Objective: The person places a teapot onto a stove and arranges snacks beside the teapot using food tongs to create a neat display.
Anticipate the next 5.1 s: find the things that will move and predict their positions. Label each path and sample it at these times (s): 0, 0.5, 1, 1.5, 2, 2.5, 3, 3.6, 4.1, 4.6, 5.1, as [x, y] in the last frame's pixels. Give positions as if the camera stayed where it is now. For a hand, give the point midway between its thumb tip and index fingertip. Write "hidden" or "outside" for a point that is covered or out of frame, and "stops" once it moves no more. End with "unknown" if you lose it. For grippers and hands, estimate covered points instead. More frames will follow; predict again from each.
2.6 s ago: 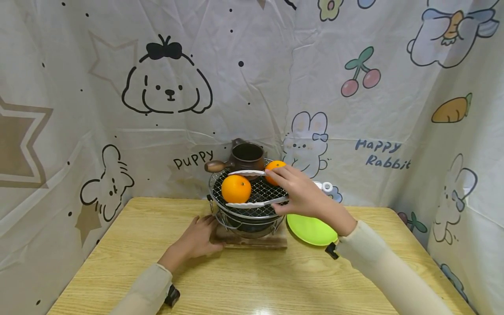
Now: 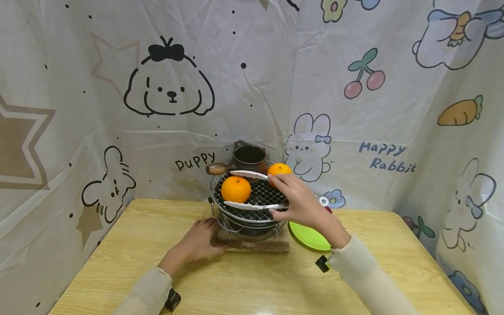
white and steel food tongs: [270, 207] [271, 207] [270, 208] [275, 204] [293, 192] [320, 183] [341, 185] [348, 196] [348, 205] [349, 209] [350, 214]
right hand: [268, 192] [270, 192] [269, 192] [273, 188] [291, 178] [318, 169] [338, 173] [343, 184] [340, 192] [340, 198] [341, 202]

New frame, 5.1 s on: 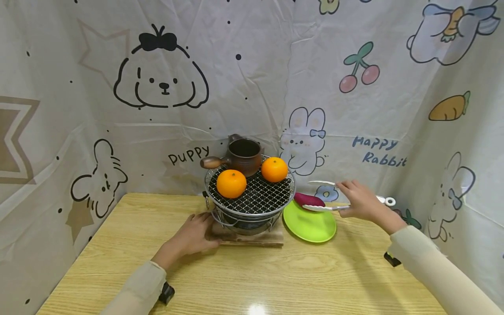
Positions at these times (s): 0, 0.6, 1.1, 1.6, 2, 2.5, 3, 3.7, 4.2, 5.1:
white and steel food tongs: [343, 207] [341, 210] [341, 211] [341, 212] [341, 211] [341, 211] [341, 209] [345, 202] [350, 193] [351, 174]
purple sweet potato: [310, 201] [310, 201] [310, 201] [310, 201] [310, 201] [309, 203] [310, 202] [311, 193] [312, 180] [310, 157]
right hand: [334, 196] [332, 200] [332, 201] [333, 202] [332, 202] [332, 202] [333, 201] [337, 194] [339, 184] [341, 164]

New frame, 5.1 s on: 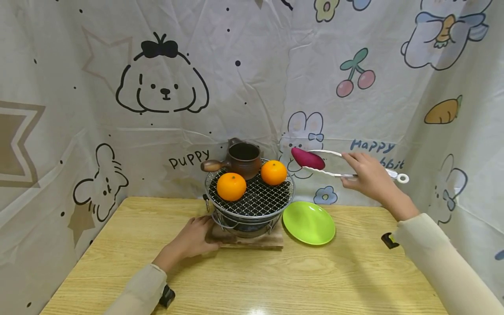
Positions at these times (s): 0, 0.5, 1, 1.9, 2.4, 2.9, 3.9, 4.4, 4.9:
white and steel food tongs: [349, 176] [344, 172] [334, 173] [323, 183] [323, 185] [321, 186] [316, 189] stops
purple sweet potato: [308, 159] [299, 153] [285, 157] [273, 171] [272, 173] [271, 179] [268, 189] stops
right hand: [339, 167] [333, 161] [322, 161] [311, 172] [311, 173] [310, 175] [306, 179] stops

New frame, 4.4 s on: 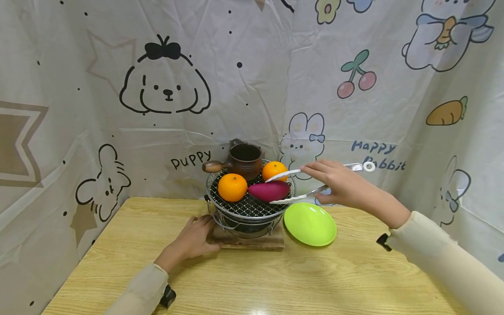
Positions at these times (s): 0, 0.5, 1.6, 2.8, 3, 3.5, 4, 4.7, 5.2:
white and steel food tongs: [317, 190] [317, 191] [315, 193] [318, 181] [319, 179] [319, 177] [326, 173] [345, 172] [354, 183]
right hand: [306, 181] [306, 181] [305, 183] [311, 168] [312, 165] [315, 163] [324, 159] [344, 157] [354, 168]

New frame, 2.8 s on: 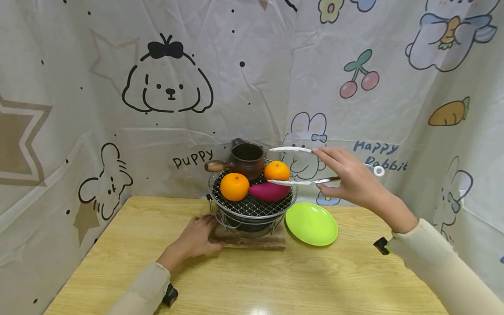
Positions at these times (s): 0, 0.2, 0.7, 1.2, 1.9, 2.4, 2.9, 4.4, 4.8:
white and steel food tongs: [320, 181] [321, 179] [322, 177] [329, 173] [347, 172] [356, 183] [362, 193] [360, 224] [362, 228]
right hand: [313, 168] [315, 165] [317, 163] [326, 159] [346, 157] [356, 168] [363, 180] [361, 213] [361, 216]

